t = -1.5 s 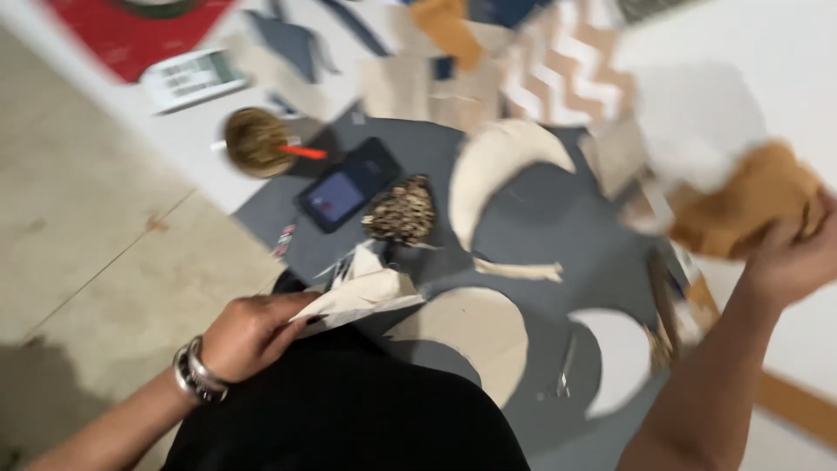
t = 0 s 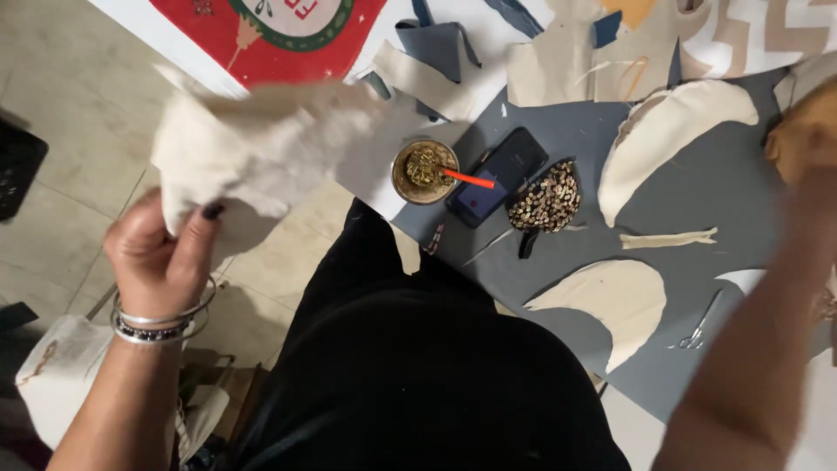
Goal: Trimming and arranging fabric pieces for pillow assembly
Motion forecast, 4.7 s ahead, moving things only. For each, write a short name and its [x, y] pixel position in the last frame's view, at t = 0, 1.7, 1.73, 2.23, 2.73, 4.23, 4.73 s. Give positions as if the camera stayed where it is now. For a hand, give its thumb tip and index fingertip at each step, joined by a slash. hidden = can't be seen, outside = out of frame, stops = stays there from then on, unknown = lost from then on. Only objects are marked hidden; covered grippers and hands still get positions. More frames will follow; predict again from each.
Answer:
cream fabric offcut: [255, 150] [711, 197] [774, 209] [784, 122] hidden hidden hidden
flat cream crescent fabric: [617, 294] [617, 294] [617, 294] [617, 294] [617, 294] [628, 272] [618, 272]
left hand: [211, 208]/[201, 227] [640, 215]/[632, 197] [708, 208]/[700, 187] outside/[817, 65] unknown
right hand: [788, 174]/[819, 125] [614, 224]/[660, 203] [620, 238]/[658, 218] [659, 330]/[659, 321] [677, 308]/[681, 303] [638, 322]/[652, 326] [634, 321]/[642, 327]

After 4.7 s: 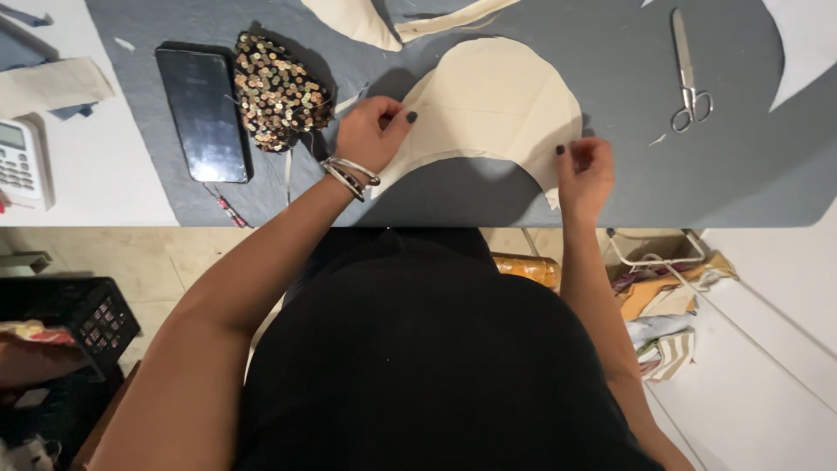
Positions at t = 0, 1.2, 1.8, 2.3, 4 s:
flat cream crescent fabric: [490, 102] [484, 105] [473, 108] stops
left hand: [410, 114]/[403, 113] [389, 145]/[381, 142] [234, 181]/[166, 154] [244, 191]/[157, 162] [131, 251]/[89, 223]
right hand: [561, 146]/[576, 146] [569, 142]/[581, 137] [458, 139]/[458, 125] [392, 208]/[386, 191] unknown

